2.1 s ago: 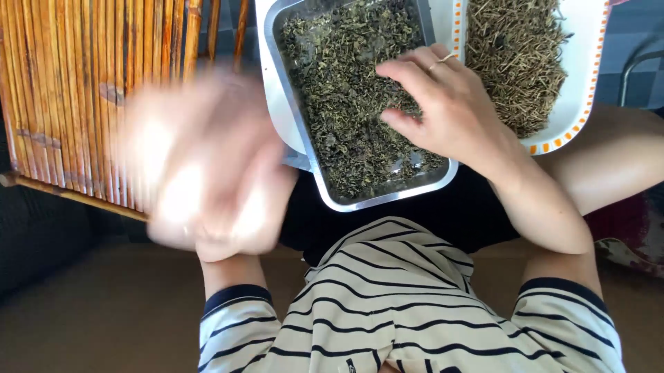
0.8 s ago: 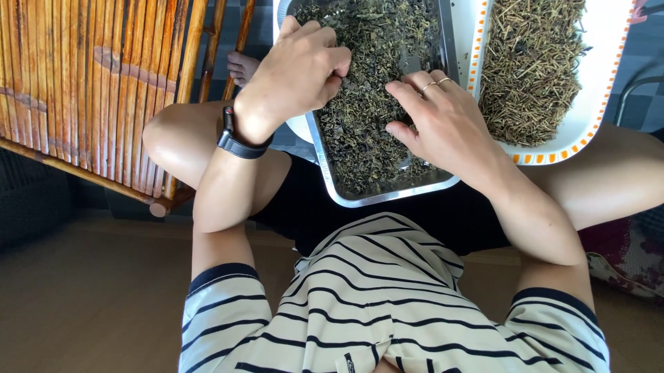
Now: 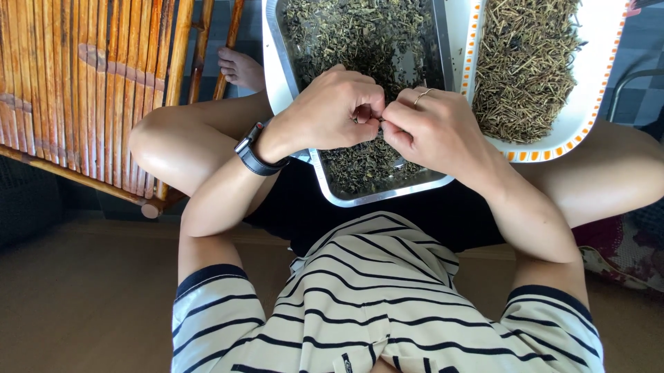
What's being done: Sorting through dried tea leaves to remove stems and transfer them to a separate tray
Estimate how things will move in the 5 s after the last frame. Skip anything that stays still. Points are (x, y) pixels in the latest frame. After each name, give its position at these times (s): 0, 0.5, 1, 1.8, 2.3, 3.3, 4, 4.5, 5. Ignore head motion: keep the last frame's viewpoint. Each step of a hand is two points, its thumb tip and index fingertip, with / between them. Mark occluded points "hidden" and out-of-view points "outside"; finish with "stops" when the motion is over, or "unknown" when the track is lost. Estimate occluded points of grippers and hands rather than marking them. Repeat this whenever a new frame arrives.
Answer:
left hand: (370, 123)/(369, 123) (371, 126)/(371, 127) (332, 47)/(331, 52) (356, 13)/(354, 17) (364, 30)/(369, 28) (396, 99)/(399, 95) (366, 118)/(382, 6) (346, 114)/(373, 64) (357, 97)/(382, 42)
right hand: (392, 114)/(398, 123) (384, 115)/(394, 120) (385, 121)/(399, 130) (381, 121)/(395, 125) (396, 93)/(403, 104) (411, 83)/(418, 87) (417, 96)/(426, 114) (398, 109)/(411, 106) (382, 156)/(392, 68)

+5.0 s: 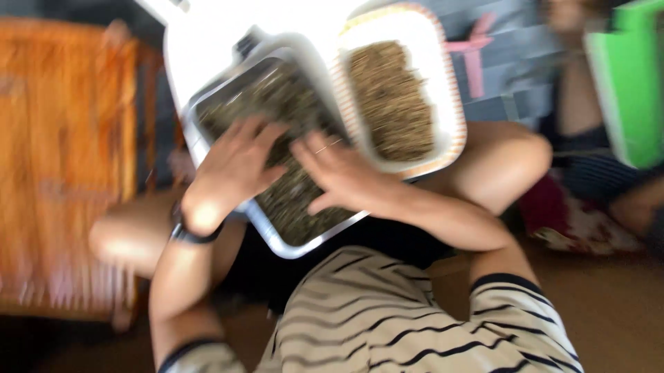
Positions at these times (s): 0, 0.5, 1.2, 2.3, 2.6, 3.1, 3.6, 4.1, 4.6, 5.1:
dried green tea leaves: (288, 161) (300, 162) (272, 160) (263, 156) (272, 151) (272, 151) (291, 156) (267, 166) (267, 187) (256, 182)
left hand: (279, 172)/(281, 128) (290, 167)/(297, 133) (255, 157)/(276, 139) (251, 155)/(267, 134) (255, 134)/(260, 101) (253, 137)/(255, 124) (276, 144)/(276, 151) (250, 116)/(267, 138) (257, 133)/(264, 149) (252, 142)/(264, 160)
right hand: (319, 210)/(297, 143) (311, 171)/(307, 144) (313, 168)/(285, 154) (299, 159)/(285, 146) (286, 202)/(274, 136) (261, 232)/(240, 159) (282, 172)/(278, 172) (265, 168)/(272, 151) (264, 175)/(272, 173) (262, 185)/(265, 184)

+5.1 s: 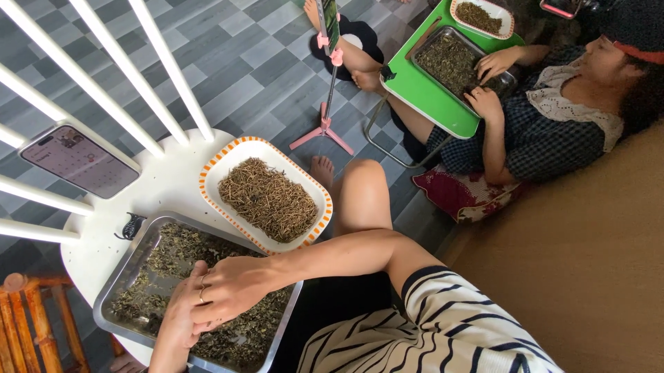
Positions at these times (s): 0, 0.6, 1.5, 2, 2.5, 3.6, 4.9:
dried green tea leaves: (202, 311) (207, 311) (199, 303) (199, 303) (206, 288) (196, 308) (200, 303)
left hand: (194, 273)/(214, 280) (206, 290)/(216, 272) (191, 273)/(183, 276) (185, 270)/(165, 257) (201, 263)/(200, 272) (189, 280)/(210, 285) (183, 269)/(202, 272)
right hand: (202, 313)/(203, 312) (197, 330)/(210, 316) (237, 349)/(193, 329) (223, 326)/(194, 289) (215, 303)/(224, 286) (184, 321)/(185, 295) (204, 311)/(210, 309)

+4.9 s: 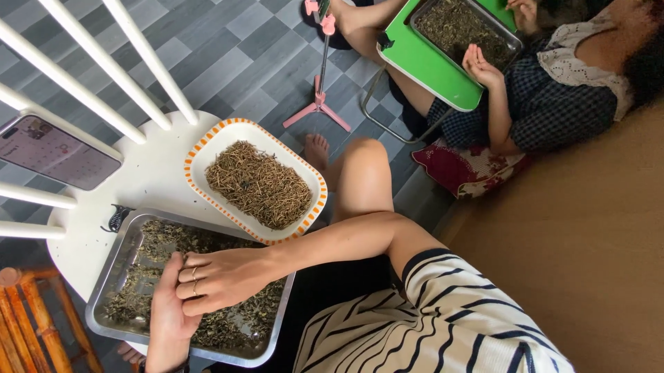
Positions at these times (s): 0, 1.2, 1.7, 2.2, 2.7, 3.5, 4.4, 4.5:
dried green tea leaves: (192, 292) (200, 260) (211, 242) (195, 260) (177, 266) (175, 263) (171, 271) (171, 271)
left hand: (175, 258)/(194, 260) (205, 271)/(163, 220) (218, 258)/(208, 238) (200, 270)/(204, 252) (169, 280)/(180, 251) (151, 287)/(167, 248) (103, 271)/(171, 245) (104, 272)/(172, 245)
right hand: (196, 300)/(201, 298) (236, 271)/(198, 235) (212, 247)/(197, 240) (203, 261)/(182, 264) (197, 258)/(179, 262) (198, 250)/(180, 259) (200, 286)/(185, 267) (200, 289)/(181, 268)

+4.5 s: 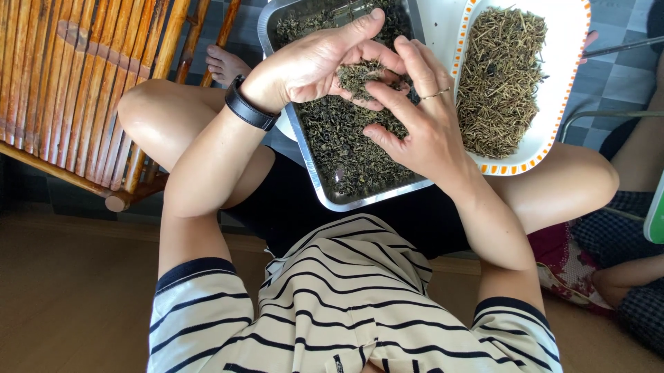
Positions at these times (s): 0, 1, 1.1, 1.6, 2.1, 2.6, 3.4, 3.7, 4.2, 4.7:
dried green tea leaves: (360, 80) (350, 114) (350, 114) (350, 114) (380, 108) (372, 78) (380, 104) (375, 108) (379, 109) (401, 89)
left hand: (370, 15)/(400, 65) (358, 31)/(362, 11) (351, 52)/(352, 20) (340, 144)/(360, 98) (360, 131)/(372, 112) (357, 82)/(388, 71) (365, 96)/(400, 86) (367, 76)/(395, 65) (354, 83)/(410, 71) (380, 23)/(403, 47)
right hand: (356, 123)/(367, 87) (369, 138)/(369, 93) (368, 158)/(370, 100) (374, 158)/(385, 94) (386, 122)/(384, 92) (399, 104)/(398, 81) (420, 74)/(382, 75) (425, 73)/(377, 78) (432, 74)/(389, 64) (466, 71)/(397, 56)

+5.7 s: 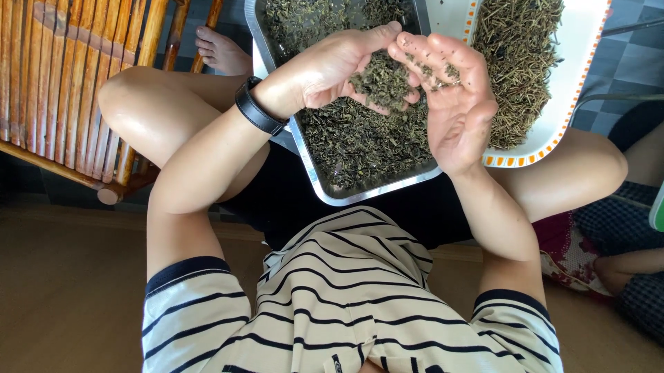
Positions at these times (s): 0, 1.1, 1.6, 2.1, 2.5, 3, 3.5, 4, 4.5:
dried green tea leaves: (382, 81) (362, 90) (362, 90) (378, 107) (382, 110) (387, 105) (379, 111) (350, 133) (350, 133)
left hand: (392, 24)/(411, 57) (344, 61)/(361, 11) (345, 125)/(370, 48) (363, 116)/(372, 79) (370, 119)/(377, 88) (368, 112)/(377, 94) (357, 83)/(376, 69) (373, 67)/(390, 44) (370, 73)/(367, 32)
right hand: (494, 103)/(435, 40) (366, 154)/(381, 66) (379, 143)/(385, 70) (376, 124)/(389, 94) (377, 121)/(386, 93) (382, 113)/(380, 91) (377, 115)/(373, 108) (337, 166)/(350, 81) (350, 135)/(357, 99)

